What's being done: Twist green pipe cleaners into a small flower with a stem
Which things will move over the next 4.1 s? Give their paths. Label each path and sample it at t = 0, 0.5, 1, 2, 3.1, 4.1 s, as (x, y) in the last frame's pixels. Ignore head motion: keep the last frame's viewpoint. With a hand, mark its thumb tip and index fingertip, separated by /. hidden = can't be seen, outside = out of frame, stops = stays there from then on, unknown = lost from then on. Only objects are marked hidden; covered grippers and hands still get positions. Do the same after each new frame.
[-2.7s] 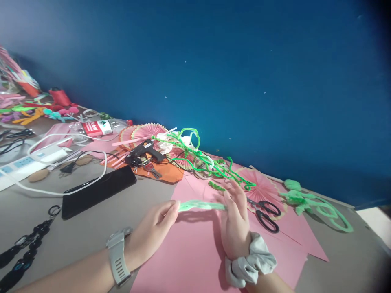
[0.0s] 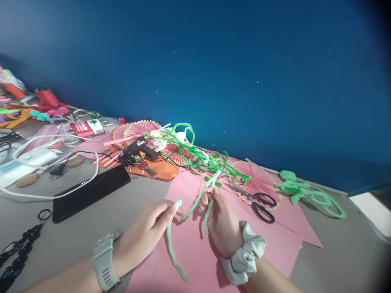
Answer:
light green pipe cleaners: (189, 210) (181, 219) (177, 218) (179, 216) (183, 221) (184, 236)
left hand: (177, 207)/(180, 221) (181, 213)/(184, 214) (175, 203)/(179, 200) (174, 200)/(180, 204) (183, 215)/(187, 219) (189, 241)/(191, 234)
right hand: (213, 186)/(209, 192) (192, 199)/(185, 213) (182, 208)/(182, 226) (188, 206)/(189, 221) (186, 218)/(183, 223) (185, 216)/(188, 226)

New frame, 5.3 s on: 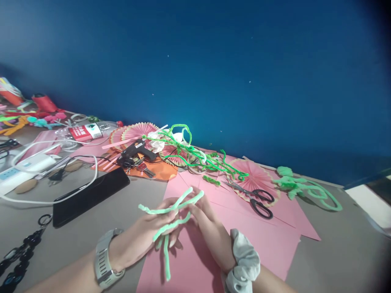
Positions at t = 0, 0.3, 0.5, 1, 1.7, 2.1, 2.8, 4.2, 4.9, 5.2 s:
light green pipe cleaners: (174, 215) (169, 224) (165, 230) (169, 237) (192, 231) (173, 214) (186, 210) (181, 219) (214, 203) (215, 197)
right hand: (190, 202)/(189, 191) (170, 243)/(179, 194) (169, 244)/(161, 221) (174, 236)/(177, 236) (213, 181)/(212, 187) (209, 184)/(202, 189) (192, 197)/(191, 211) (217, 180)/(221, 202) (275, 153)/(283, 168) (284, 148)/(287, 168)

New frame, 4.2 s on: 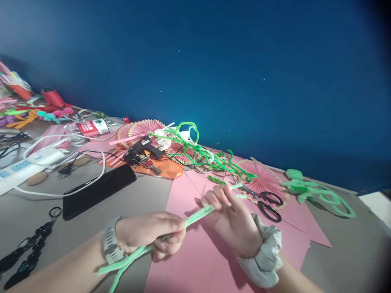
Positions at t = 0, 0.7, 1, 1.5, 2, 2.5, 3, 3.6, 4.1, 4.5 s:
light green pipe cleaners: (191, 220) (223, 205) (225, 199) (241, 214) (205, 234) (200, 231) (199, 221) (202, 225) (203, 229) (206, 220)
left hand: (186, 221)/(171, 241) (191, 217)/(178, 239) (184, 212)/(180, 229) (182, 214)/(186, 241) (193, 223)/(209, 248) (192, 225)/(182, 245) (190, 219)/(179, 238) (193, 224)/(183, 247) (195, 227)/(186, 251) (198, 225)/(190, 245)
right hand: (227, 181)/(231, 205) (289, 156)/(298, 173) (300, 152)/(303, 172) (367, 142)/(379, 174) (256, 181)/(250, 211) (268, 155)/(270, 166) unknown

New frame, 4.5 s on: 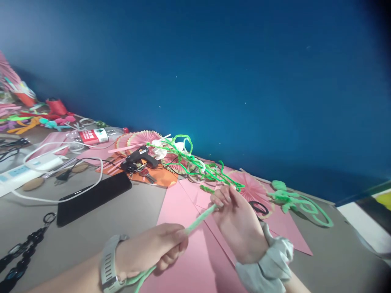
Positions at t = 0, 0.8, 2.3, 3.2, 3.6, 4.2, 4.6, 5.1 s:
light green pipe cleaners: (194, 225) (182, 214) (183, 216) (180, 227) (179, 223) (184, 224) (185, 225) (187, 223)
left hand: (188, 229)/(179, 249) (179, 215)/(181, 234) (178, 215)/(169, 230) (176, 229)/(168, 241) (179, 235)/(166, 242) (178, 234)/(168, 241) (179, 228)/(172, 242) (181, 220)/(180, 239)

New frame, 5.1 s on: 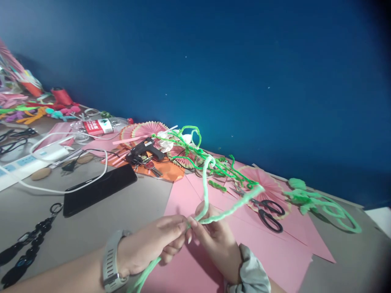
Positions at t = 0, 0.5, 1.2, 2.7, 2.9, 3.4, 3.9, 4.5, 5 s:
light green pipe cleaners: (195, 221) (194, 215) (192, 218) (173, 219) (178, 233) (177, 225) (179, 227) (187, 229) (187, 232)
left hand: (189, 219)/(188, 239) (185, 221)/(187, 235) (187, 218)/(186, 240) (176, 207)/(176, 220) (179, 220)/(182, 233) (179, 220)/(179, 229) (182, 224)/(181, 229) (188, 209)/(194, 231) (143, 178)/(158, 189)
right hand: (191, 217)/(194, 227) (191, 209)/(191, 221) (190, 216)/(190, 219) (191, 238)/(182, 228) (206, 208)/(195, 217) (184, 236)/(186, 252) (178, 239)/(182, 254) (195, 219)/(197, 240) unknown

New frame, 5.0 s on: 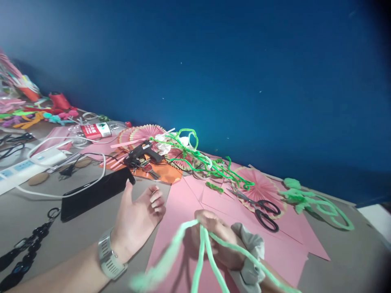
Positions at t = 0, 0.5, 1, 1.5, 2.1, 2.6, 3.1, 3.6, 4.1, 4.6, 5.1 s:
light green pipe cleaners: (184, 233) (185, 237) (174, 244) (179, 235) (173, 244) (163, 249) (176, 237) (177, 231) (178, 230) (186, 224) (186, 213)
left hand: (140, 181)/(155, 191) (185, 217)/(183, 233) (185, 215)/(186, 232) (187, 228)/(190, 231) (187, 227)/(191, 234) (185, 217)/(185, 234) (186, 217)/(188, 236) (187, 213)/(192, 218) (192, 226)/(190, 238) (186, 213)/(184, 236) (187, 223)/(192, 229)

